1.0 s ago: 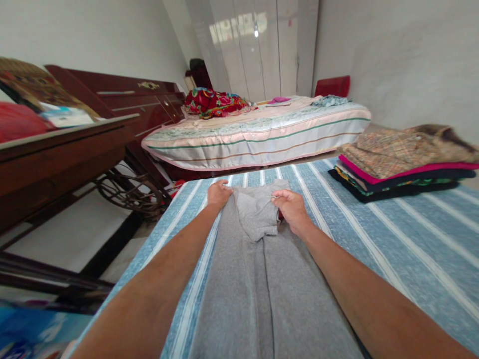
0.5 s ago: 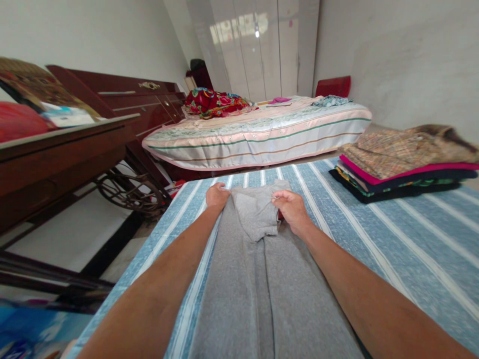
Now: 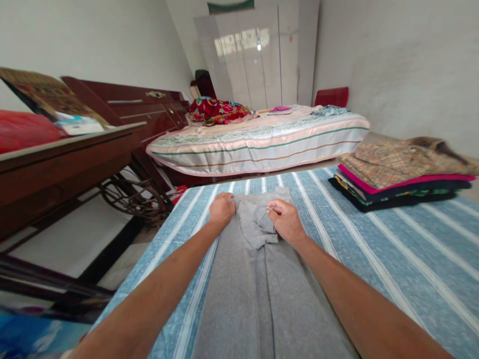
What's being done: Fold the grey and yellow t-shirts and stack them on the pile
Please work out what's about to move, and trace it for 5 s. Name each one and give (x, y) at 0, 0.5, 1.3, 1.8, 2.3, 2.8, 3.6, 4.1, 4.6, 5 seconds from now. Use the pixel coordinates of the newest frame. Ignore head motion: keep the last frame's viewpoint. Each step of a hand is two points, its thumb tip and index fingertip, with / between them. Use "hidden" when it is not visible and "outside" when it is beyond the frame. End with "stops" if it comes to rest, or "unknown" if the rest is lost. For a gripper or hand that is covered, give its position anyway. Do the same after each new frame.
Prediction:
grey t-shirt: (263, 284) (265, 286) (267, 287) (268, 283) (269, 282) (270, 283) (280, 282) (285, 285) stops
left hand: (232, 203)/(233, 198) (234, 212)/(238, 207) (230, 203)/(232, 197) (240, 214)/(242, 208) (248, 217)/(245, 208) (260, 227)/(253, 215) (262, 227)/(258, 216) stops
right hand: (268, 211)/(267, 209) (276, 204)/(276, 203) (277, 203)/(278, 201) (282, 211)/(278, 205) (279, 219)/(272, 215) (283, 217)/(279, 214) (232, 203)/(240, 202) (234, 202)/(238, 199) (237, 199)/(236, 202) (238, 201)/(237, 199)

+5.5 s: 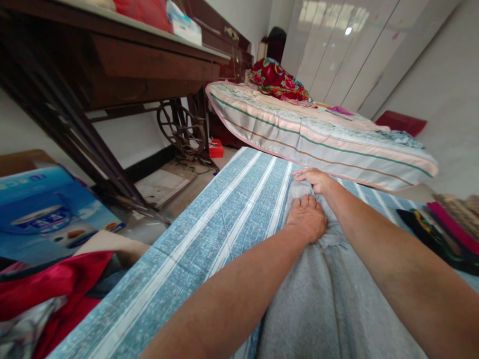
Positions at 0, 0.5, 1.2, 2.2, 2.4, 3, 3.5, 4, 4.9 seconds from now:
grey t-shirt: (323, 281) (324, 282) (323, 283) (322, 281) (322, 280) (320, 275) (316, 267) stops
left hand: (324, 216)/(318, 205) (325, 215)/(318, 207) (326, 218)/(307, 191) (329, 218)/(305, 193) (328, 218)/(305, 194) (327, 218)/(305, 194) (312, 194)/(299, 194) (302, 186)/(298, 187) (312, 189)/(304, 186)
right hand: (294, 181)/(292, 176) (296, 172)/(296, 173) (298, 168)/(297, 172) (294, 176)/(297, 171) (296, 178)/(296, 171) (310, 177)/(311, 180) (338, 214)/(339, 214) (351, 214)/(353, 218) (358, 215)/(353, 211)

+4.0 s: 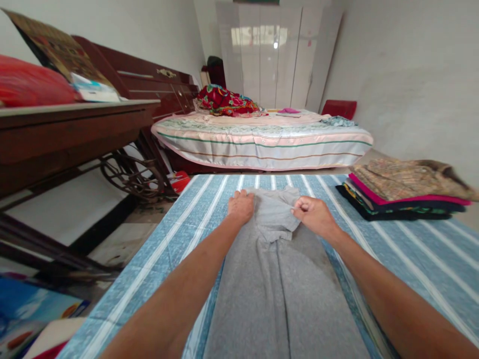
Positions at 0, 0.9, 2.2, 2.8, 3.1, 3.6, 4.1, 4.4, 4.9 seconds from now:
grey t-shirt: (277, 271) (277, 274) (277, 281) (276, 283) (277, 292) (291, 333) (291, 342) (293, 333) (294, 330)
left hand: (252, 200)/(252, 201) (262, 199)/(257, 197) (266, 202)/(257, 195) (263, 204)/(260, 198) (248, 248)/(249, 233) outside outside outside/(273, 330) (286, 299)/(278, 272)
right hand: (293, 212)/(295, 214) (298, 211)/(296, 207) (281, 256)/(284, 248) (281, 227)/(287, 224) (282, 229)/(287, 226) (280, 256)/(268, 249) (275, 245)/(271, 244) (275, 242)/(270, 241) (273, 240)/(272, 237)

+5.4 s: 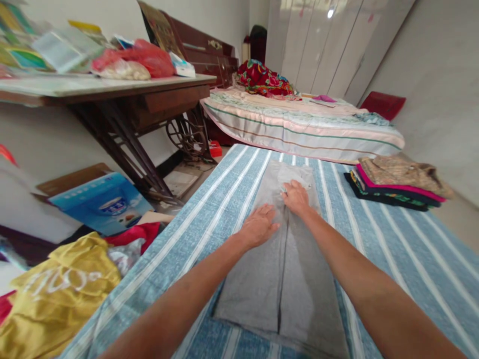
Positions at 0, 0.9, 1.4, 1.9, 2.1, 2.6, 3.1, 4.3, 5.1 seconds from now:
grey t-shirt: (283, 244) (282, 249) (284, 246) (286, 243) (288, 244) (286, 224) (281, 220) (280, 215) (280, 212)
left hand: (277, 225)/(276, 215) (262, 329)/(268, 304) (265, 330)/(270, 319) (260, 337)/(272, 322) (261, 335)/(269, 317) (272, 270)/(278, 257) (276, 194)/(279, 189) (280, 187)/(280, 191) (279, 192)/(284, 186)
right hand: (283, 194)/(283, 189) (279, 227)/(279, 227) (284, 220)/(280, 222) (286, 276)/(283, 276) (296, 268)/(290, 268) (282, 262)/(278, 256) (295, 197)/(293, 194) (283, 195)/(285, 198) (291, 189)/(294, 185)

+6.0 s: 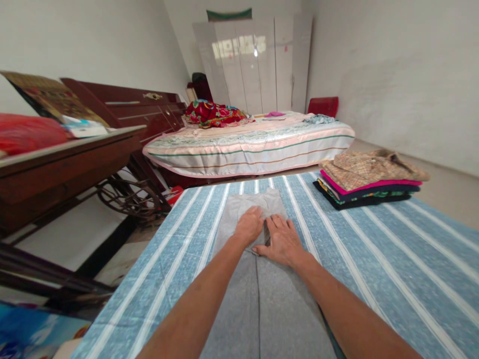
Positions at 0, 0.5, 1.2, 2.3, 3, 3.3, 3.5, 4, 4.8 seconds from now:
grey t-shirt: (258, 273) (257, 272) (258, 274) (261, 282) (265, 297) (267, 343) (267, 343) (272, 337) (269, 318)
left hand: (262, 219)/(264, 213) (266, 213)/(263, 207) (267, 213)/(254, 205) (263, 215)/(250, 207) (238, 264)/(236, 245) outside outside unknown
right hand: (254, 249)/(265, 221) (253, 250)/(268, 217) (253, 250)/(269, 217) (254, 250)/(270, 221) (259, 249)/(269, 221) (277, 323)/(272, 288) outside outside outside

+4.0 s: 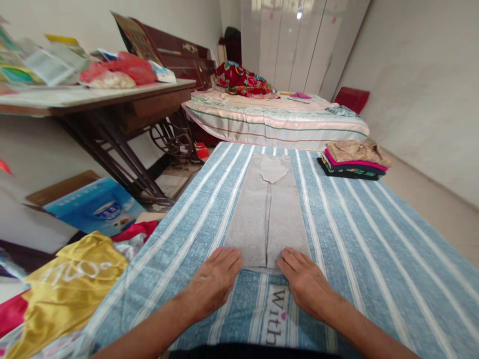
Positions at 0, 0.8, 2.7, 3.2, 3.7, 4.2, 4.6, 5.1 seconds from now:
left hand: (228, 275)/(245, 265) (238, 255)/(245, 251) (238, 192)/(240, 200) (251, 171)/(253, 172) (252, 167)/(254, 168) (249, 167)/(249, 164) (250, 169)/(250, 166) (258, 179)/(255, 172)
right hand: (293, 276)/(276, 263) (291, 255)/(278, 253) (303, 207)/(305, 216) (281, 175)/(286, 173) (281, 172)/(284, 172) (282, 172)/(283, 172) (285, 170)/(282, 170) (275, 182)/(275, 174)

